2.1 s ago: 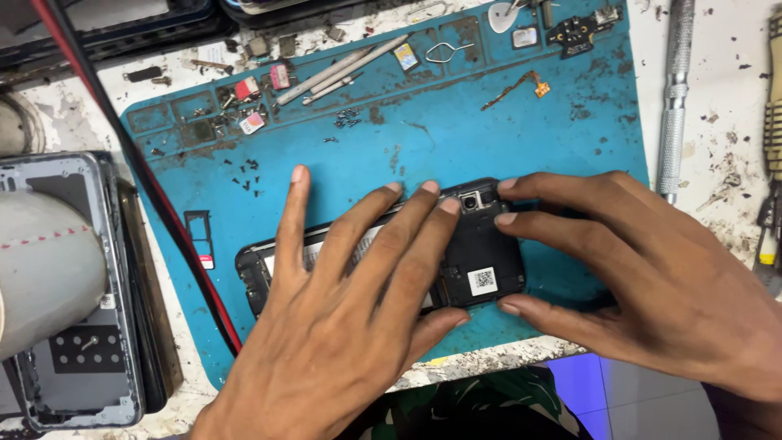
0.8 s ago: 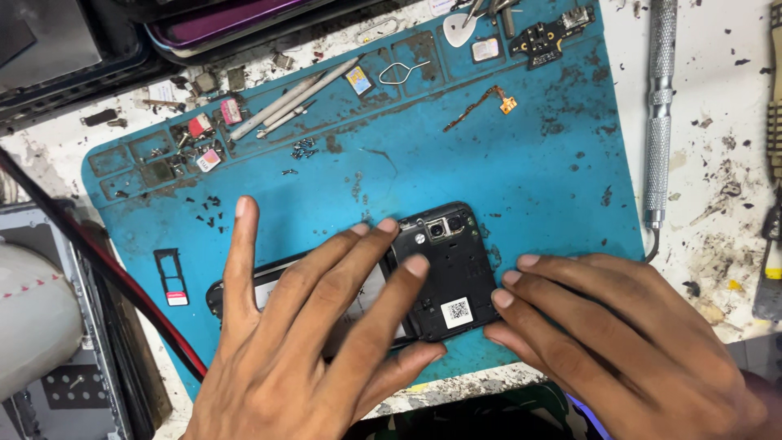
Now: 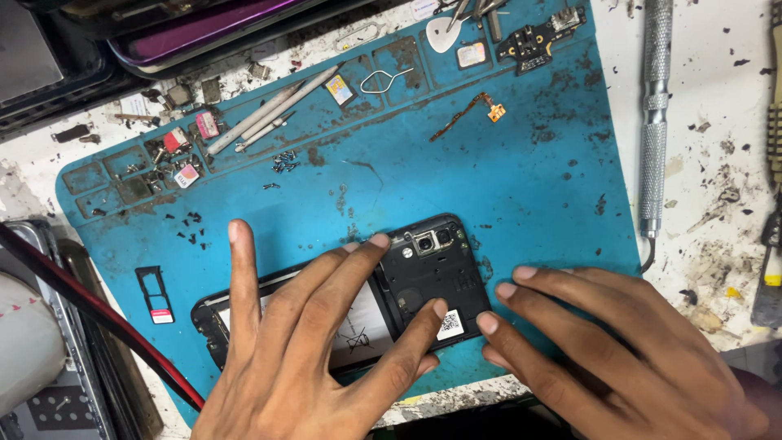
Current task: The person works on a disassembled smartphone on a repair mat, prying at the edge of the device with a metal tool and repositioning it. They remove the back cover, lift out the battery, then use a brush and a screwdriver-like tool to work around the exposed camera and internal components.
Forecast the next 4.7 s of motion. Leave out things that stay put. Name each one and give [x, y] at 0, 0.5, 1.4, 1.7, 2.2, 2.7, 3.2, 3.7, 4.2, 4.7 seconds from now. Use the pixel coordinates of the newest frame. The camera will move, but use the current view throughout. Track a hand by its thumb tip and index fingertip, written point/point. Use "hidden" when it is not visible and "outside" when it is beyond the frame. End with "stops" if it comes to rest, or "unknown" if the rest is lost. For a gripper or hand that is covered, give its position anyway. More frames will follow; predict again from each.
cream-handled precision screwdriver: [776, 141] [776, 141] [776, 141] [776, 141] [776, 141] [776, 141] [776, 141] outside outside outside
left hand: [429, 371]/[440, 313] [434, 352]/[437, 304] [438, 328]/[433, 307] [463, 356]/[427, 327] [465, 352]/[450, 322] [491, 435]/[451, 307] [471, 423]/[441, 307] [488, 380]/[464, 293] [528, 387]/[489, 284] [543, 386]/[502, 288]
right hand: [500, 380]/[490, 326] [515, 379]/[492, 332] [516, 374]/[512, 325] [499, 346]/[494, 278] [560, 297]/[479, 246] [589, 283]/[490, 247] [523, 355]/[474, 312] [773, 186]/outside outside [773, 126]/outside

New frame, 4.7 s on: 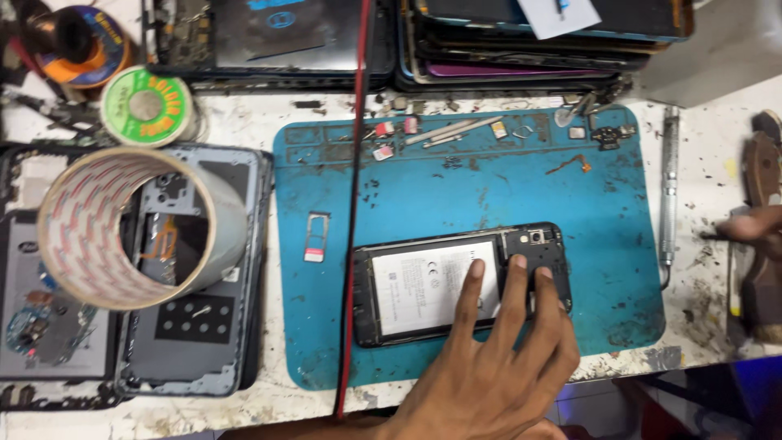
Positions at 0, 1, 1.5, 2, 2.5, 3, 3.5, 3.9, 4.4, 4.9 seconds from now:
cream-handled precision screwdriver: [767, 177] [583, 142] [763, 368] [714, 413] [711, 404] [697, 411] [695, 409] [735, 373] [692, 277] [678, 284]
left hand: [569, 407]/[546, 314] [596, 432]/[564, 318] [560, 368]/[530, 329] [553, 367]/[515, 332] [521, 351]/[517, 340] [521, 352]/[511, 346] [516, 352]/[512, 344] [556, 408]/[507, 324] outside/[546, 336] outside/[541, 339]
right hand: [709, 243]/[757, 208] [521, 180]/[549, 118] [692, 348]/[733, 328] [624, 407]/[641, 387] [621, 386]/[644, 365] [617, 410]/[620, 380] [620, 418]/[633, 383] [647, 367]/[678, 322] [597, 300]/[619, 259] [592, 306]/[612, 262]

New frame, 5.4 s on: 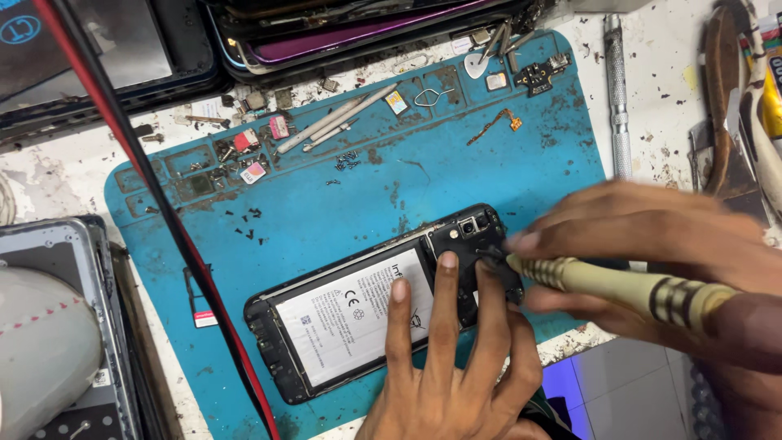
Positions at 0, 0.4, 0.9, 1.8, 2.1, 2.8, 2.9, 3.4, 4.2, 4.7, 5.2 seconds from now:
cream-handled precision screwdriver: [611, 285] [584, 229] [587, 244] [579, 226] [601, 218] [576, 139] [485, 148] [368, 144] [637, 252] [640, 288] [624, 293]
left hand: [568, 420]/[504, 311] [564, 419]/[508, 305] [518, 324]/[514, 299] [515, 327]/[512, 300] [536, 348]/[523, 293] [536, 384]/[508, 308] [552, 423]/[510, 309] [553, 436]/[527, 325] [445, 343]/[418, 323] [446, 351]/[425, 348] [444, 348]/[423, 341]
right hand: [520, 290]/[540, 231] [541, 288]/[575, 218] [548, 281]/[599, 220] [561, 288]/[677, 226] [560, 245]/[620, 203] [510, 202]/[489, 146] [470, 188]/[471, 117] [381, 162]/[394, 88] [585, 260]/[576, 236] [598, 302]/[567, 273] [551, 319]/[527, 292]

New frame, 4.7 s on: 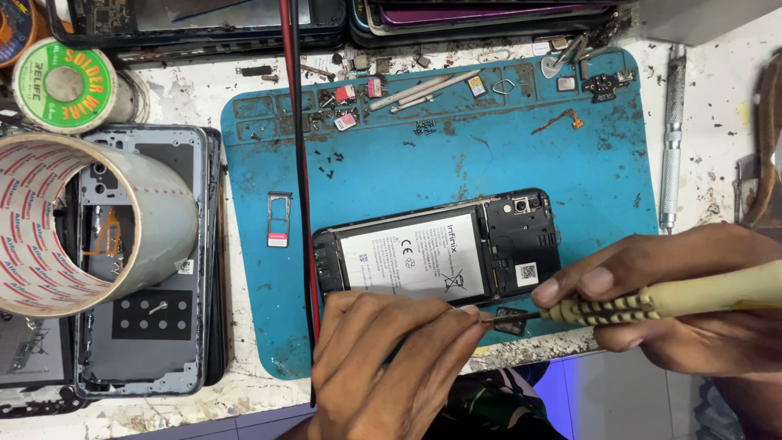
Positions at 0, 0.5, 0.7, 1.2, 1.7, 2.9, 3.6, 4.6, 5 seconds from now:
cream-handled precision screwdriver: [672, 299] [655, 300] [650, 325] [681, 285] [654, 275] [588, 239] [576, 262] [568, 201] [463, 98]
left hand: [479, 321]/[464, 309] [476, 321]/[461, 306] [470, 321]/[459, 306] [500, 343]/[469, 296] [523, 369]/[494, 304] [539, 370]/[505, 290] [557, 391]/[507, 273] [561, 399]/[515, 260] [575, 421]/[523, 269]
right hand: [628, 308]/[600, 277] [578, 319]/[559, 288] [567, 330]/[566, 287] [602, 295]/[610, 247] [593, 290]/[594, 250] [561, 327]/[584, 259] [555, 323]/[575, 256] [546, 247]/[618, 150] [435, 154]/[457, 56]

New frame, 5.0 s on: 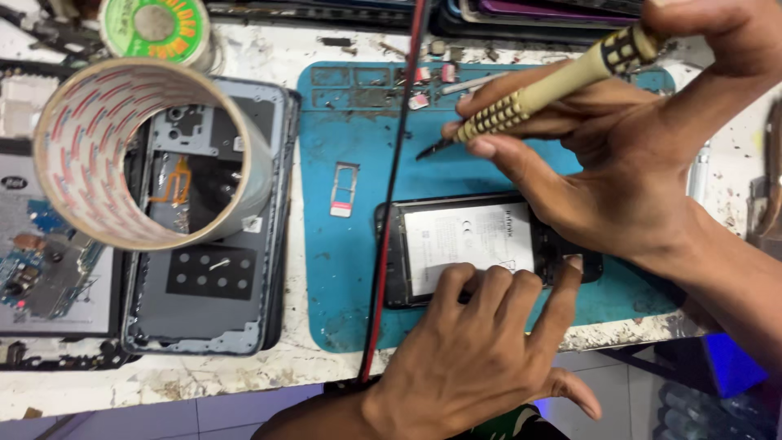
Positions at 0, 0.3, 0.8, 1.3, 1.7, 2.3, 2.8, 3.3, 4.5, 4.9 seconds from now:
cream-handled precision screwdriver: [550, 89] [516, 80] [660, 114] [606, 131] [626, 123] [684, 228] [690, 247] [726, 256] [691, 299] [719, 290]
left hand: [603, 412]/[561, 264] [606, 394]/[560, 273] [488, 254]/[461, 205] [465, 212]/[458, 181] [434, 199]/[446, 169] [498, 240]/[497, 221] [491, 241]/[491, 219] [543, 325]/[514, 243] [568, 408]/[534, 300] [566, 364]/[549, 328]
right hand: [501, 144]/[564, 46] [473, 128]/[529, 20] [584, 152]/[664, 53] [545, 175]/[650, 90] [559, 188]/[572, 132] [598, 250]/[589, 214] [568, 263]/[529, 191] [655, 280]/[653, 238] [633, 325]/[681, 280] [651, 338]/[748, 270]

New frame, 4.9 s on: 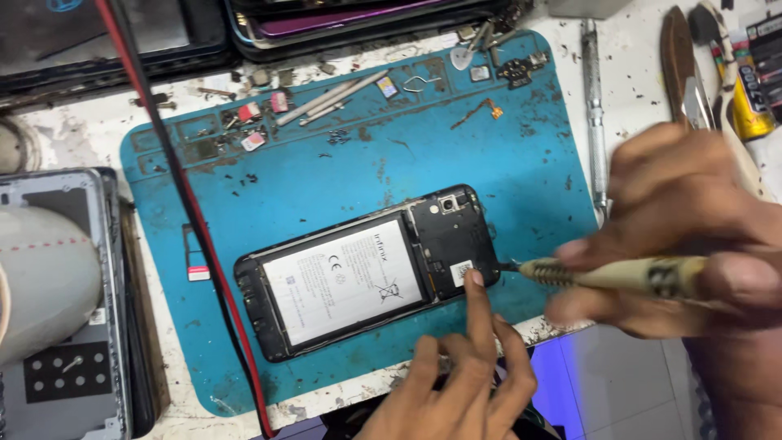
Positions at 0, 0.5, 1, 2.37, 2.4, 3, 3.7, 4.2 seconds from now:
cream-handled precision screwdriver: [605, 274] [628, 252] [574, 259] [614, 123] [619, 124] [625, 279] [603, 304] [607, 330]
left hand: [502, 361]/[480, 326] [495, 380]/[477, 327] [285, 250]/[273, 204] [307, 200]/[289, 191] [309, 206]/[291, 197] [438, 360]/[376, 332] [426, 347]/[362, 329] [418, 329]/[360, 311]
right hand: [556, 332]/[618, 253] [579, 297]/[589, 232] [545, 328]/[602, 276] [565, 165]/[553, 145] [570, 159]/[556, 139] [559, 318]/[478, 255] [554, 361]/[508, 285] [570, 313]/[488, 302]

